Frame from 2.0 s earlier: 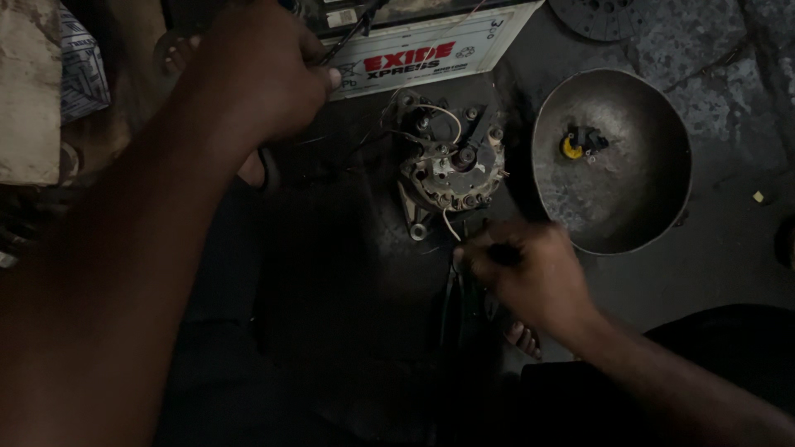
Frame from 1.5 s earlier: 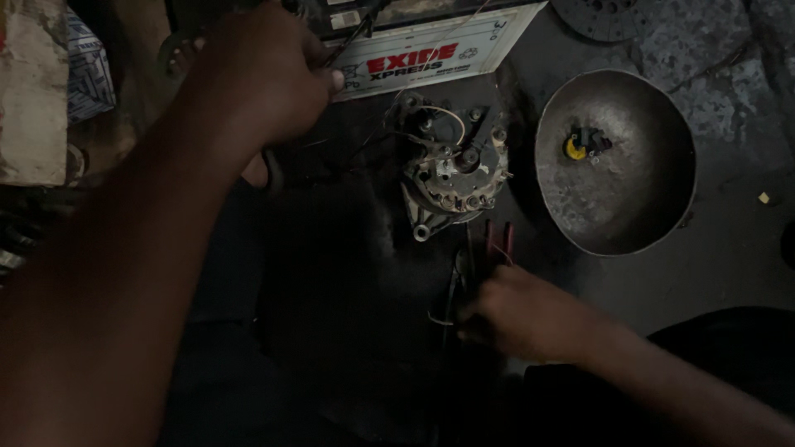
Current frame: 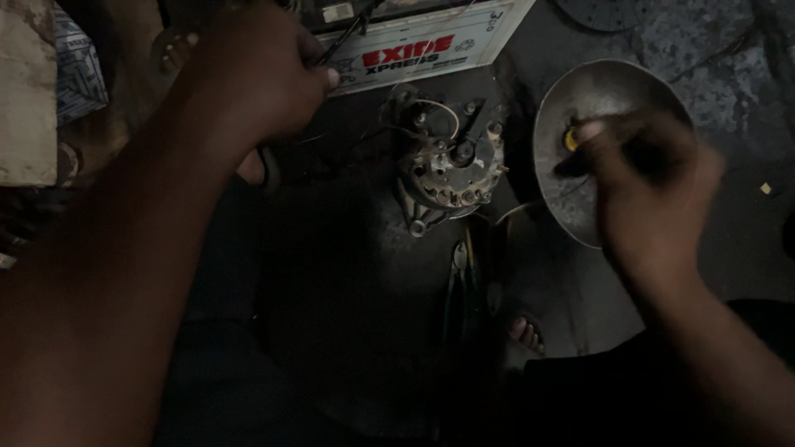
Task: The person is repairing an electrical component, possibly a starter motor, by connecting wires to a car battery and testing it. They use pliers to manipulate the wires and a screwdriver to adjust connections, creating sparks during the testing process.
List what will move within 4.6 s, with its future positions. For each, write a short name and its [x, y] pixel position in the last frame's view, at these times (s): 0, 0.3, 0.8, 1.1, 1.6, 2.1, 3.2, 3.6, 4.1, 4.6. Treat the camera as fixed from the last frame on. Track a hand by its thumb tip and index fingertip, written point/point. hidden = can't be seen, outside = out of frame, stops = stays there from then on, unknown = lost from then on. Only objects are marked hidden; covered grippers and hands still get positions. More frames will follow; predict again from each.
test lamp with amber bulb and black lead: [353, 27] [351, 28] [348, 30] [348, 32] [347, 30] [347, 28] [334, 35] [340, 32] [351, 26] [356, 30]
stiff white wire: [514, 211] [512, 226] [509, 249] [507, 262] hidden hidden hidden [523, 211] [536, 234] hidden
left hand: [332, 78]/[313, 58] [332, 78]/[315, 54] [329, 81]/[314, 55] [325, 81]/[307, 62] [326, 82]/[309, 66] [321, 83]/[304, 70] [315, 82]/[303, 70] [319, 80]/[303, 69] [325, 76]/[313, 62] [332, 78]/[316, 58]
right hand: [585, 147]/[603, 149] [481, 385]/[448, 377] [496, 258]/[471, 254] [528, 214]/[520, 203] [484, 394]/[464, 385] [476, 424]/[482, 417] [499, 217]/[510, 194] [672, 113]/[662, 117] [569, 175]/[605, 122] [479, 328]/[458, 301]

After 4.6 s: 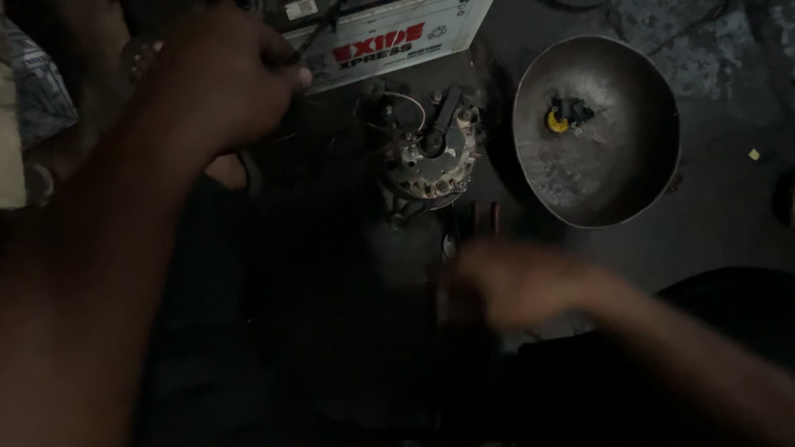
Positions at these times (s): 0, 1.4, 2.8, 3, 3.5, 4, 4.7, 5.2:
test lamp with amber bulb and black lead: [323, 25] [321, 18] outside outside outside outside outside outside
stiff white wire: hidden [510, 197] hidden [453, 229] [508, 248] [525, 208] [515, 192] [519, 200]
left hand: [303, 76]/[285, 57] [286, 86]/[268, 69] [227, 64]/[194, 48] [242, 69]/[223, 62] [334, 54]/[328, 55] [409, 56]/[396, 43] [397, 76]/[374, 45] [406, 87]/[384, 52]
right hand: [472, 316]/[451, 290] [463, 267]/[457, 255] [441, 225]/[445, 227] [467, 194]/[452, 184] [500, 191]/[491, 204] [526, 152]/[509, 161] [504, 151]/[492, 170] [499, 158]/[491, 180]

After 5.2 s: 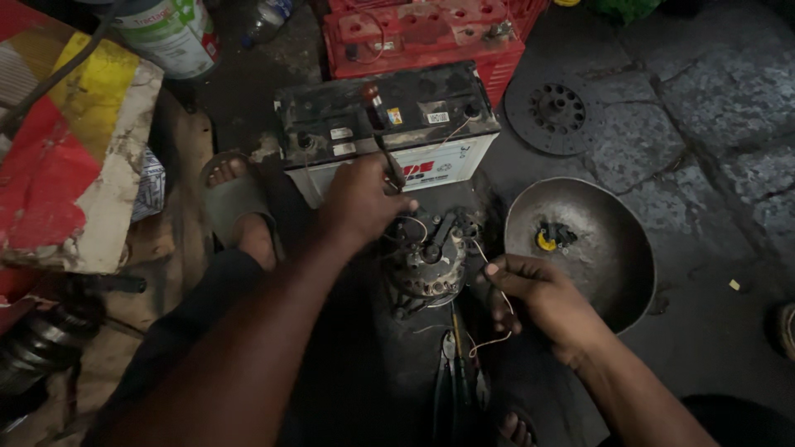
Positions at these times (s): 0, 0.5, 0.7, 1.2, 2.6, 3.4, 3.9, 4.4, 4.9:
test lamp with amber bulb and black lead: [378, 122] [379, 123] [374, 125] [375, 121] [388, 117] [389, 117] [396, 116] [389, 123] [408, 122]
thin battery lead wire: [426, 329] [426, 329] hidden hidden [390, 368] [382, 371] [386, 369] stops
left hand: [416, 207]/[401, 180] [415, 203]/[401, 176] [414, 204]/[400, 177] [418, 203]/[398, 181] [428, 201]/[410, 170] [429, 201]/[410, 172] [431, 201]/[416, 171] [429, 202]/[414, 180] [429, 205]/[416, 178]
right hand: [491, 270]/[484, 287] [491, 272]/[483, 287] [512, 260]/[489, 269] [455, 327]/[458, 329] [411, 325]/[407, 344] [414, 326]/[412, 352] [410, 322]/[402, 341] [409, 324]/[404, 346] [416, 322]/[408, 333]

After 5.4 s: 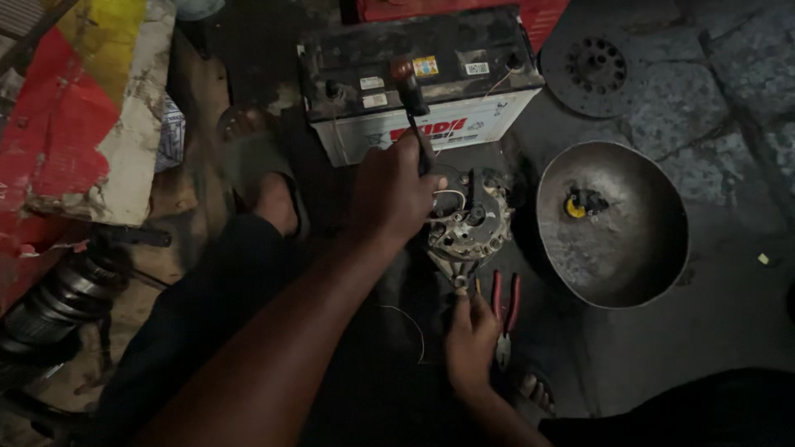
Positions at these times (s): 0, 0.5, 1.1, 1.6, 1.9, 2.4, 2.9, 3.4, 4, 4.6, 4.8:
test lamp with amber bulb and black lead: [412, 99] [404, 103] [380, 100] [370, 99] [375, 100] [377, 99] [378, 95] [362, 102] [356, 109] [379, 96] [376, 98]
left hand: [445, 180]/[428, 155] [442, 180]/[423, 162] [437, 176]/[418, 162] [433, 172]/[413, 158] [433, 175]/[413, 159] [437, 175]/[418, 160] [438, 175]/[418, 159] [432, 172]/[411, 161] [432, 174]/[413, 164] [436, 174]/[416, 156] [436, 171]/[413, 153]
right hand: [463, 293]/[454, 315] [468, 296]/[460, 291] [462, 291]/[448, 302] [461, 295]/[451, 293] [454, 294]/[441, 302] [459, 291]/[446, 296] [460, 293]/[450, 292] [460, 294]/[447, 300] [459, 291]/[444, 298] [456, 295]/[458, 294] [452, 294]/[443, 298]

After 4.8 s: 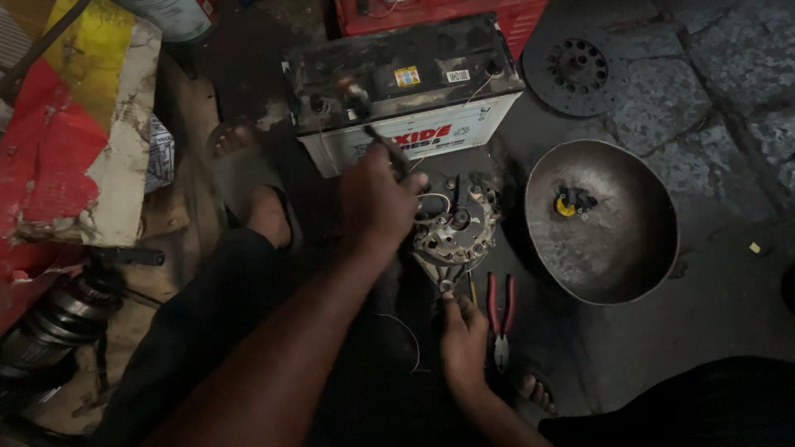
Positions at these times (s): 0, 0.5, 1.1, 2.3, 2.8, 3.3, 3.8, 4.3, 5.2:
right hand: [449, 298]/[440, 303] [452, 306]/[441, 309] [446, 291]/[434, 304] [448, 298]/[463, 301] [446, 307]/[441, 309] [454, 306]/[441, 313] [451, 300]/[435, 312] [449, 299]/[434, 315] [449, 305]/[437, 308]

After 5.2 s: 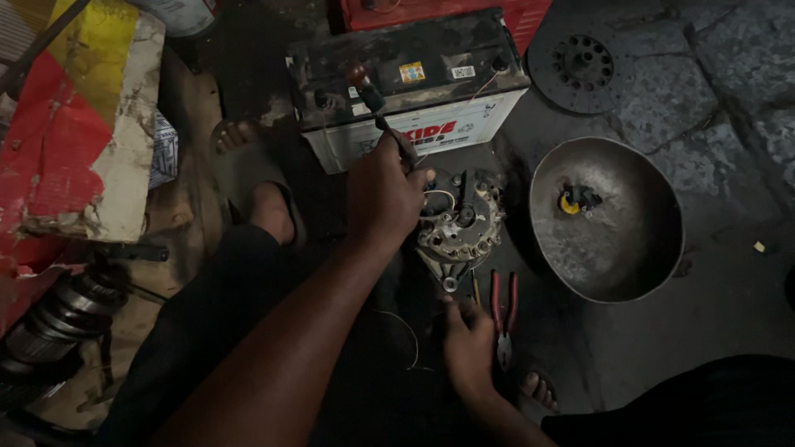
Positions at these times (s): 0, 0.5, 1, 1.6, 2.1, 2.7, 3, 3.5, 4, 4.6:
thin battery lead wire: [411, 332] [412, 333] [408, 334] [409, 341] [403, 338] [399, 344] [403, 332] [399, 343] [401, 338] [410, 340]
right hand: [452, 302]/[439, 305] [456, 302]/[443, 307] [458, 303]/[444, 309] [452, 304]/[444, 312] [452, 310]/[444, 316] [457, 300]/[461, 305] [444, 295]/[442, 320] [443, 294]/[439, 310] [448, 294]/[444, 329] [453, 281]/[440, 305]

